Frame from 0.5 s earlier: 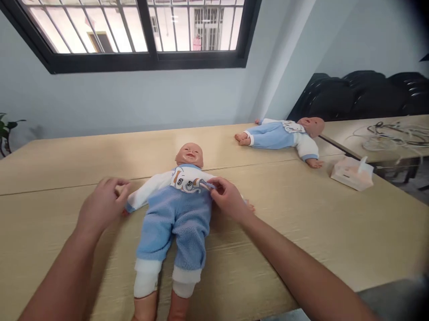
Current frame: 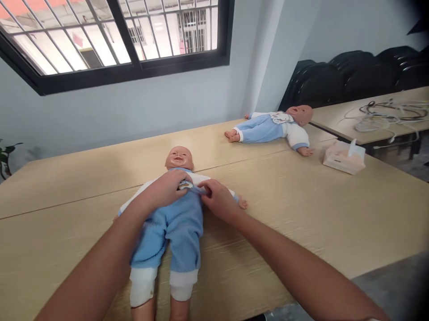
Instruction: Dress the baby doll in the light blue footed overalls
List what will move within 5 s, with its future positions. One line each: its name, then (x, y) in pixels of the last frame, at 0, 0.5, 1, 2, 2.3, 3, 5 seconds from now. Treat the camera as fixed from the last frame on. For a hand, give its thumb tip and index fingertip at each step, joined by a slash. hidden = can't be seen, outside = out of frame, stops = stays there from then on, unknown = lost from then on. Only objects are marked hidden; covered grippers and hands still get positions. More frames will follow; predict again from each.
left hand: (187, 188)/(191, 185) (181, 184)/(185, 178) (194, 181)/(200, 179) (192, 177)/(187, 174) (188, 175)/(186, 174) (190, 185)/(195, 182) (232, 239)/(224, 217)
right hand: (203, 194)/(198, 190) (202, 193)/(204, 191) (236, 195)/(229, 183) (197, 189)/(190, 179) (193, 189)/(190, 185) (198, 178)/(192, 183) unknown

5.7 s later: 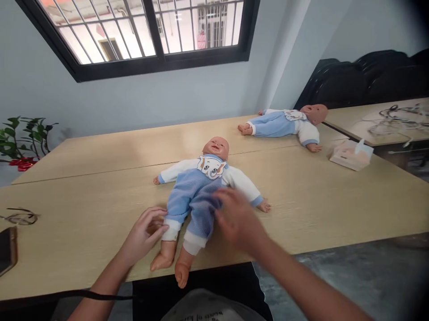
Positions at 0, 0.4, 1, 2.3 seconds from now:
baby doll in light blue overalls: (200, 190) (205, 192) (202, 197) (205, 200)
left hand: (166, 224)/(167, 214) (182, 231)/(180, 229) (175, 252)/(178, 252) (208, 285)/(212, 273)
right hand: (219, 210)/(215, 194) (188, 279)/(187, 275) (188, 272)/(183, 262) (225, 263)/(222, 265)

